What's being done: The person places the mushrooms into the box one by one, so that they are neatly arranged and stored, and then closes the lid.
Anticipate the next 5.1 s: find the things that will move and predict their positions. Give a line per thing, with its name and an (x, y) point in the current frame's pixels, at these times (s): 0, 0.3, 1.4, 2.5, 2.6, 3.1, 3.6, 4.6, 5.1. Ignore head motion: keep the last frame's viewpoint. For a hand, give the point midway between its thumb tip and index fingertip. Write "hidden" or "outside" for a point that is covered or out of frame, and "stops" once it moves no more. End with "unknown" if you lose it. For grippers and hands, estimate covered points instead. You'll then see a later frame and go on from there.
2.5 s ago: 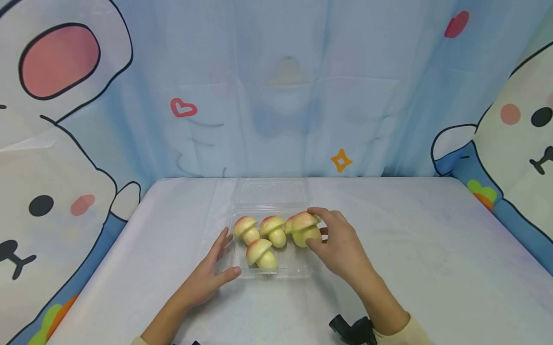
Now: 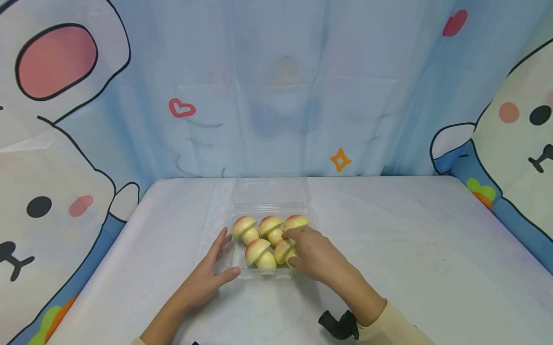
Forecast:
right hand: (304, 247) (304, 248) (311, 235) (325, 208) (326, 206) (327, 198) (326, 195) stops

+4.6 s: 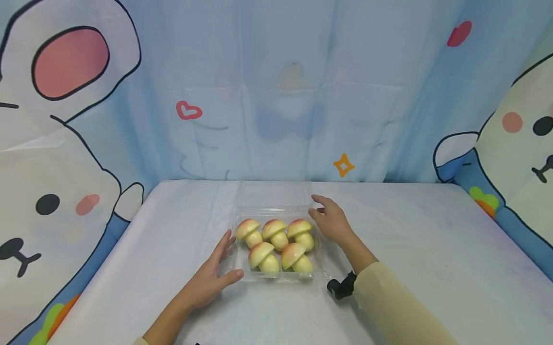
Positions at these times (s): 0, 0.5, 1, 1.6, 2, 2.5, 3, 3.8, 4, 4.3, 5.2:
clear plastic clamshell box lid: (274, 196) (274, 193) (275, 187) (274, 179) (274, 177) (275, 184) (275, 196) (274, 222) (275, 227) (275, 232) (274, 240)
right hand: (326, 201) (326, 201) (325, 201) (332, 194) (333, 197) (335, 202) (339, 206) (339, 221) (338, 230) (339, 240) (336, 253)

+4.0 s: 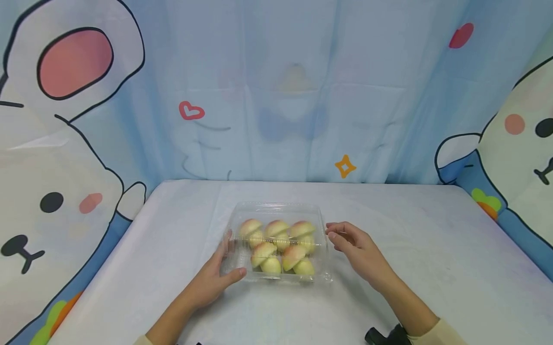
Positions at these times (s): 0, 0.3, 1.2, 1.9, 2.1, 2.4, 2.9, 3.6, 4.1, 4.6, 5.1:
clear plastic clamshell box lid: (276, 227) (277, 232) (276, 240) stops
left hand: (255, 245) (255, 245) (244, 241) (244, 244) (244, 245) stops
right hand: (340, 230) (340, 240) (338, 253) (339, 255) stops

